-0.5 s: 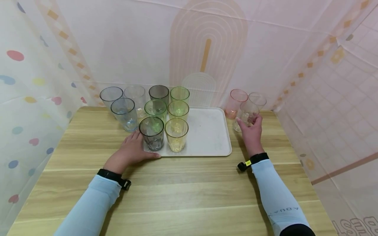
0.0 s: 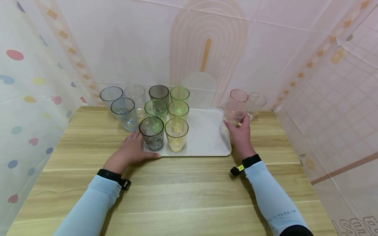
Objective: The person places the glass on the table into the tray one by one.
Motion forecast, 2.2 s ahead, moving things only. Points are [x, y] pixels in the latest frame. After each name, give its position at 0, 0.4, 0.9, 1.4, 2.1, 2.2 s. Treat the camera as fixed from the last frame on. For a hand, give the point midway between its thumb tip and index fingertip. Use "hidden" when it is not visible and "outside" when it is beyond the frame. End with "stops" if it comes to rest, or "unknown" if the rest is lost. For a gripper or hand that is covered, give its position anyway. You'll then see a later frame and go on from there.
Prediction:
clear glass: [232, 118] [210, 111] [200, 102] stops
right hand: [222, 116] [203, 109] [192, 100] stops

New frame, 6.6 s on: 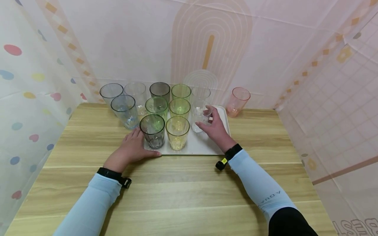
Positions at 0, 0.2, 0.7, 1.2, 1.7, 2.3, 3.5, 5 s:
pink glass: [237, 102] [237, 102] [237, 102] [238, 101] [239, 103] [231, 121] [202, 134] [201, 134]
left hand: [144, 139] [144, 139] [143, 139] [144, 139] [144, 139] [144, 139] [143, 140] [134, 140]
right hand: [193, 114] [195, 114] [231, 106] [230, 98] [231, 98] [225, 116] [194, 130] [201, 135]

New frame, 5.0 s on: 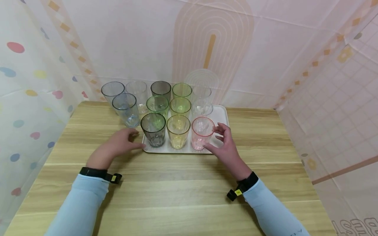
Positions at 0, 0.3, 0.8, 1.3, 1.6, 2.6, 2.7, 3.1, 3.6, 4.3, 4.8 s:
blue glass: [127, 110] [127, 110] [126, 113] [121, 139] [143, 151] [192, 163] [196, 162] [215, 159] [228, 136] [223, 105] [221, 101]
left hand: [135, 138] [116, 116] [117, 113] [113, 140] [134, 153] [172, 162] [167, 161] [142, 155] [135, 150] stops
right hand: [201, 134] [206, 139] [209, 142] [207, 151] [198, 156] [183, 161] [187, 160] [206, 156] [220, 132] [215, 101] [212, 97]

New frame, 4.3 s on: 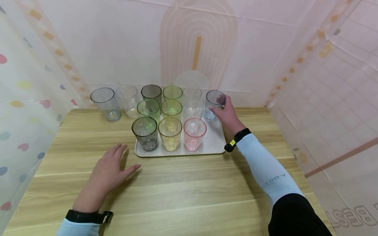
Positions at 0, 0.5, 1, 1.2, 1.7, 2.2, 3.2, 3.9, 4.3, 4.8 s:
blue glass: [107, 104] [107, 104] [107, 104] [107, 104] [107, 104] [107, 104] [106, 104] [103, 111] [102, 135] [132, 156]
left hand: [126, 154] [126, 154] [126, 154] [126, 154] [124, 153] [124, 153] [93, 103] [94, 108] [93, 132] [122, 156]
right hand: [206, 102] [203, 98] [203, 98] [205, 99] [214, 120] [215, 152] [216, 158] [215, 158] [214, 159] [212, 158]

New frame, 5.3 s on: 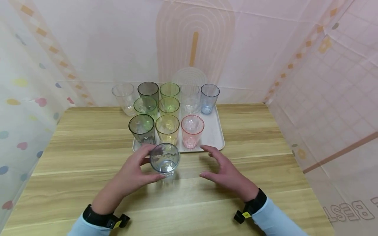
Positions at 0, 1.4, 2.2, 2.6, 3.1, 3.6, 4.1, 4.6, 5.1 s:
blue glass: [165, 162] [198, 163] [216, 153] [219, 125] [213, 113] stops
left hand: [156, 161] [136, 157] [116, 146] stops
right hand: [192, 159] [190, 162] [210, 149] [212, 122] [206, 110] [205, 111] [205, 111] [216, 127] [216, 149]

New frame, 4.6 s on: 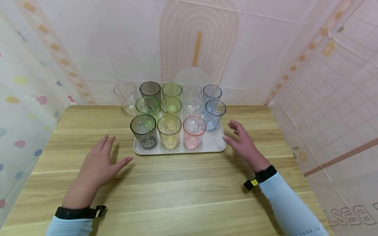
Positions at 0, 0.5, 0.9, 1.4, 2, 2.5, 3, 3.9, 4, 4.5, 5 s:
clear glass: [128, 98] [128, 98] [128, 98] [127, 99] [119, 106] [99, 136] [131, 154] [191, 165] [191, 166] [197, 165] [215, 163]
left hand: [116, 146] [117, 147] [101, 129] [114, 95] [108, 101] [87, 132] [121, 154] [179, 164] [180, 165] [156, 159] [117, 150]
right hand: [218, 128] [218, 150] [218, 153] [216, 154] [216, 153] [216, 154] [211, 154] [184, 163] [183, 164] [189, 163] [206, 161]

